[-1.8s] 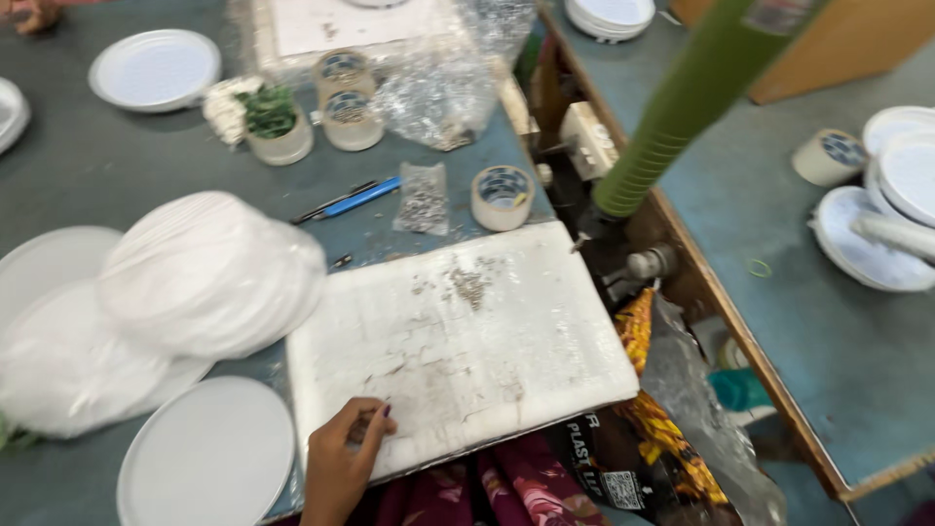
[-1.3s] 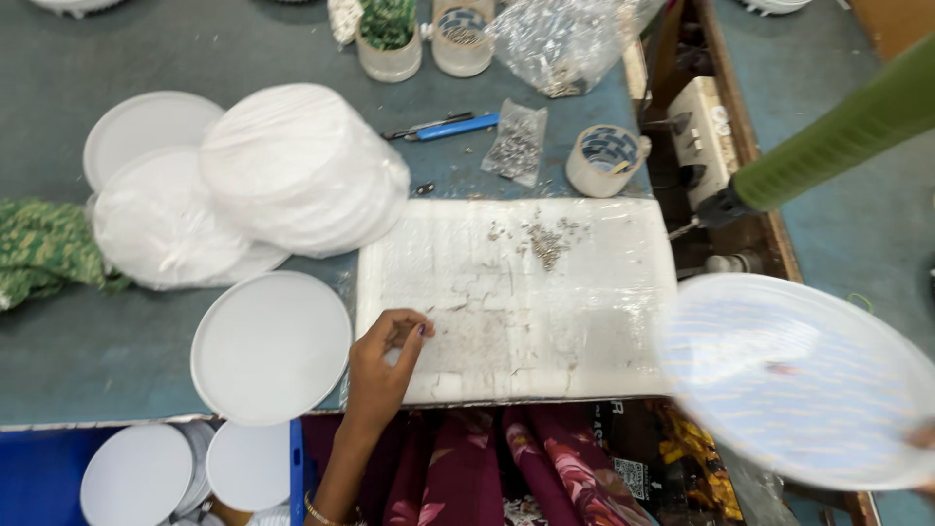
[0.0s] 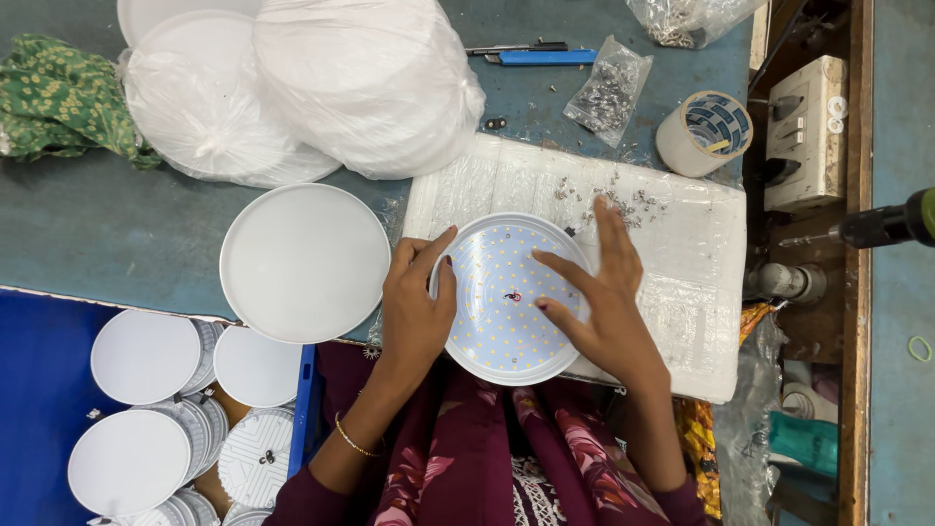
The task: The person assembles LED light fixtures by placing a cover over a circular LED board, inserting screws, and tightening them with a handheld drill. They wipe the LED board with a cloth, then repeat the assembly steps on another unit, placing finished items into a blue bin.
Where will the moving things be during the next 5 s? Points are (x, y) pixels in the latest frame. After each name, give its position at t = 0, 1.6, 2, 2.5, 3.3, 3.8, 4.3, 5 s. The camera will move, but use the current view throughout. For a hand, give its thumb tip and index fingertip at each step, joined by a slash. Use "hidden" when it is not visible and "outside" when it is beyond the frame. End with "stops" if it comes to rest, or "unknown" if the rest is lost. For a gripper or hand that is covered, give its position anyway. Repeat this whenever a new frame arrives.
round white diffuser cover: (305, 263) (305, 263) (305, 263) (305, 263) (311, 272) (455, 325) (725, 354) (540, 306)
green patterned cloth: (66, 102) hidden (399, 314) (239, 350) (113, 218) stops
right hand: (539, 306)/(537, 262) (699, 318)/(654, 265) (401, 419)/(435, 279) (359, 473)/(336, 425) (369, 335)/(363, 325) (533, 353)/(535, 320) (798, 353)/(788, 339) (617, 317)/(615, 292)

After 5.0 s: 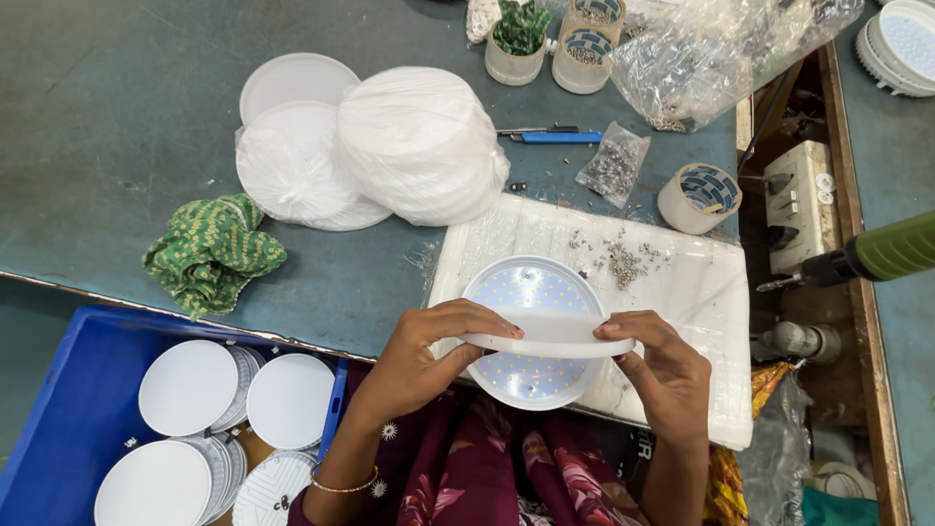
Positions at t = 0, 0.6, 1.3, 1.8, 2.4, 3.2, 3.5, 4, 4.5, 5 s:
round white LED board housing: (533, 310) (533, 310) (532, 331) (521, 325) (551, 308) (547, 331) (547, 330) (553, 335) (554, 347) (553, 362)
round white diffuser cover: (544, 336) (571, 357) (647, 395) (638, 448) (600, 430) (554, 386) (555, 357) (558, 349) (558, 360) (553, 381)
left hand: (479, 354)/(511, 333) (550, 386)/(555, 360) (470, 341)/(456, 329) (462, 319)/(458, 275) (530, 330)/(542, 283) (531, 387)/(543, 309) (537, 395)/(540, 309) (556, 396)/(546, 308) (545, 382)/(543, 328) (549, 393)/(542, 337)
right hand: (615, 353)/(611, 329) (633, 399)/(627, 371) (737, 433)/(744, 425) (742, 472)/(736, 474) (696, 462)/(692, 466) (621, 413)/(610, 398) (580, 362)/(587, 347) (567, 354)/(581, 351) (567, 364)/(612, 346) (569, 374)/(610, 342)

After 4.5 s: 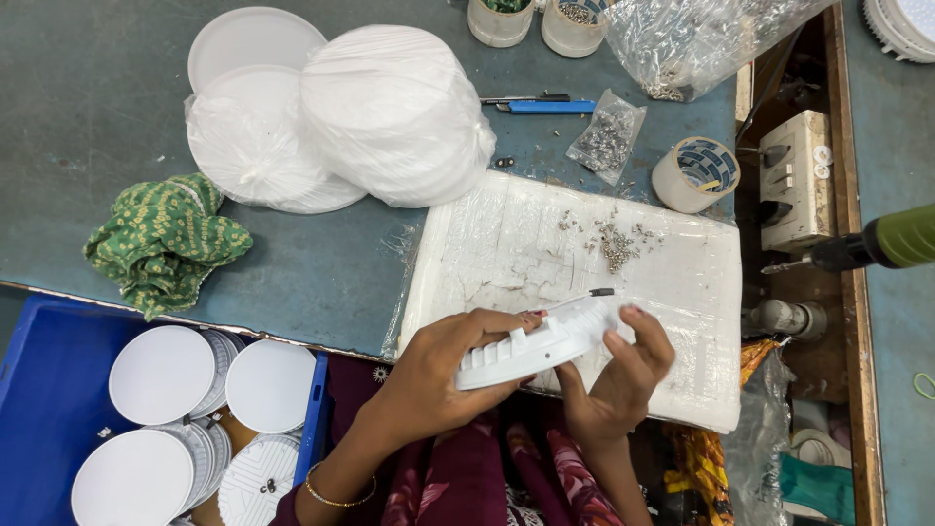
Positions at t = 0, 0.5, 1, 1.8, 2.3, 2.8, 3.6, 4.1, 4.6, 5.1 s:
round white LED board housing: (538, 339) (535, 355) (480, 326) (537, 362) (538, 372) (540, 372) (563, 363) (566, 357) stops
round white diffuser cover: (541, 359) (536, 382) (480, 349) (537, 386) (539, 398) (541, 395) (565, 385) (566, 378) (563, 379) (564, 372)
green electric screwdriver: (891, 241) (891, 241) (891, 241) (891, 241) (891, 241) (891, 241) (891, 241) (877, 373) (906, 438) (886, 431)
small silver screw: hidden hidden hidden (622, 269) (577, 384) (573, 387) (573, 379) (578, 371) stops
left hand: (527, 378)/(525, 321) (531, 391)/(524, 332) (418, 326)/(417, 300) (530, 397)/(533, 346) (555, 410)/(553, 354) (571, 402)/(555, 355) (568, 391)/(561, 349) (574, 385)/(563, 342) stops
right hand: (551, 355)/(598, 338) (553, 364)/(596, 334) (544, 378)/(540, 338) (627, 265)/(629, 260) (598, 389)/(584, 384) (591, 395)/(578, 387) outside outside (840, 359)/(866, 325) (767, 358)/(812, 339)

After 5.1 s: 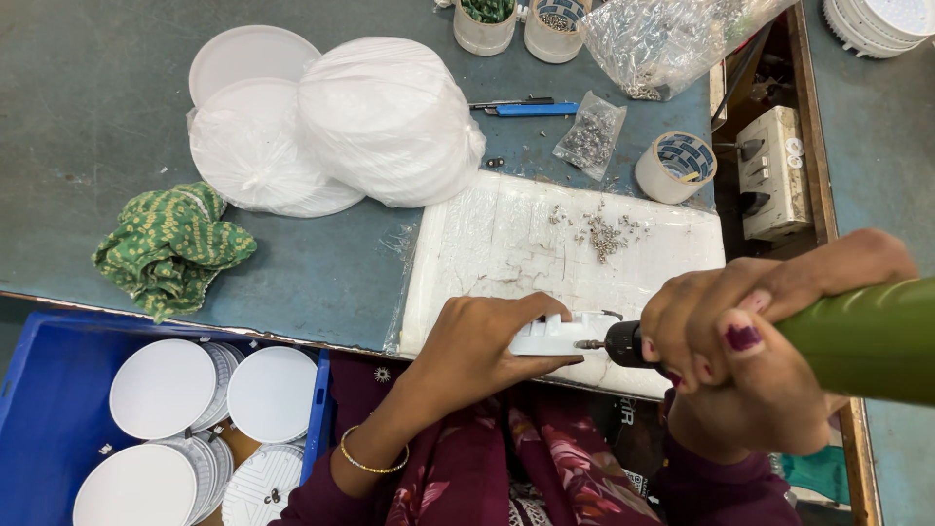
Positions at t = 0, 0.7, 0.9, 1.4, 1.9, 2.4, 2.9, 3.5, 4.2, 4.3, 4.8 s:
round white LED board housing: (562, 335) (511, 286) (516, 278) (539, 290) (534, 363) (524, 357) (521, 354) (534, 360) (545, 355) (545, 355) (552, 347)
round white diffuser cover: (561, 351) (518, 304) (519, 283) (535, 306) (542, 394) (528, 388) (530, 384) (534, 384) (545, 375) (545, 375) (555, 366)
green electric screwdriver: (825, 336) (890, 205) outside stops
small silver screw: hidden hidden hidden hidden hidden hidden (640, 257) (559, 375) (569, 366) (569, 366) (568, 358)
left hand: (571, 361)/(562, 320) (495, 289)/(487, 261) (446, 251)/(459, 238) (505, 312)/(419, 238) (533, 391)/(554, 336) (521, 392)/(535, 341) (519, 386)/(529, 342) (541, 397)/(541, 335) (554, 384)/(554, 329) (554, 385)/(554, 325) (549, 377)/(551, 334)
right hand: (741, 312)/(777, 290) (844, 175)/(931, 145) (638, 286)/(711, 246) (603, 344)/(614, 310) (600, 366)/(585, 325) (651, 236)/(653, 229) (639, 254)/(640, 250) (566, 374)/(560, 374) (578, 367)/(579, 365) (578, 369)/(582, 362) (759, 270)/(776, 254)

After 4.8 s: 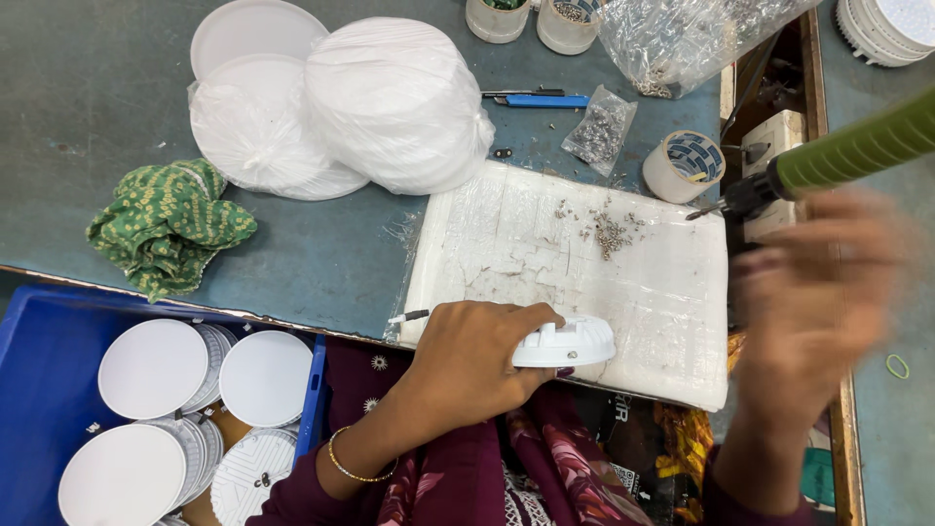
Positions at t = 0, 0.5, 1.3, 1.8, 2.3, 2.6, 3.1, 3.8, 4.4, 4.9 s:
round white LED board housing: (555, 342) (561, 345) (559, 350) (557, 349) (558, 349) (557, 347) (544, 352) (521, 309) (520, 306) (481, 315)
green electric screwdriver: (847, 155) (857, 230) (805, 337) (817, 344) (805, 348) (805, 363) (863, 320) (873, 267) (862, 228) (862, 228)
left hand: (552, 372)/(554, 329) (558, 371)/(558, 329) (559, 373)/(558, 330) (560, 369)/(561, 334) (558, 370)/(563, 328) (562, 361)/(560, 328) (524, 365)/(549, 331) (503, 325)/(502, 282) (486, 309)/(484, 299) (507, 341)/(503, 283)
right hand: (769, 273)/(787, 258) (924, 180)/(902, 198) (934, 313)/(909, 294) outside/(926, 293) (916, 325)/(905, 299) (880, 355)/(899, 326) outside outside/(934, 236) (547, 391)/(555, 317) (566, 332)/(563, 285)

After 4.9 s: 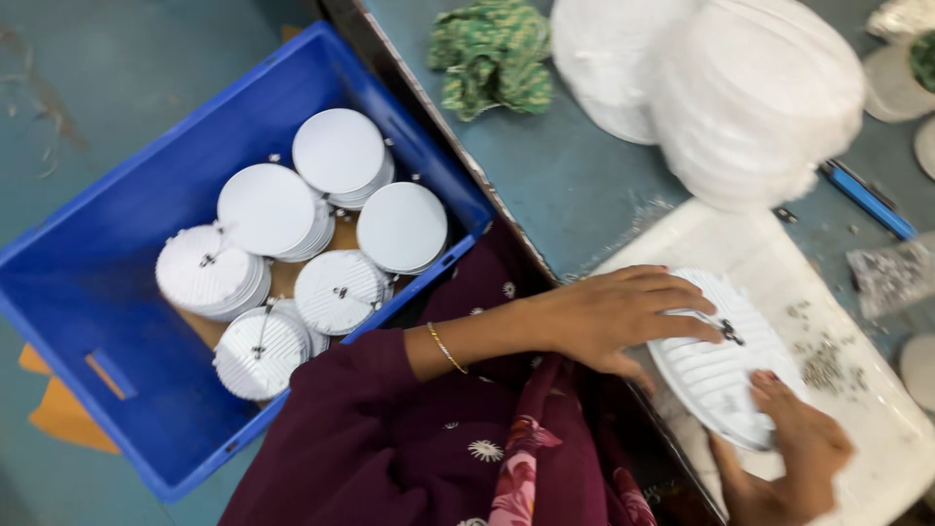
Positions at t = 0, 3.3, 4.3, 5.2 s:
round white LED board housing: (726, 354) (393, 300) stops
green patterned cloth: (491, 56) (491, 56) (712, 412) outside
round white LED board housing: hidden outside (691, 327) (643, 302)
left hand: (658, 380)/(705, 332) (465, 86)/(456, 6) (672, 378)/(655, 366) (604, 271)/(576, 274)
right hand: (706, 418)/(751, 381) outside (643, 431)/(702, 403) outside/(837, 498)

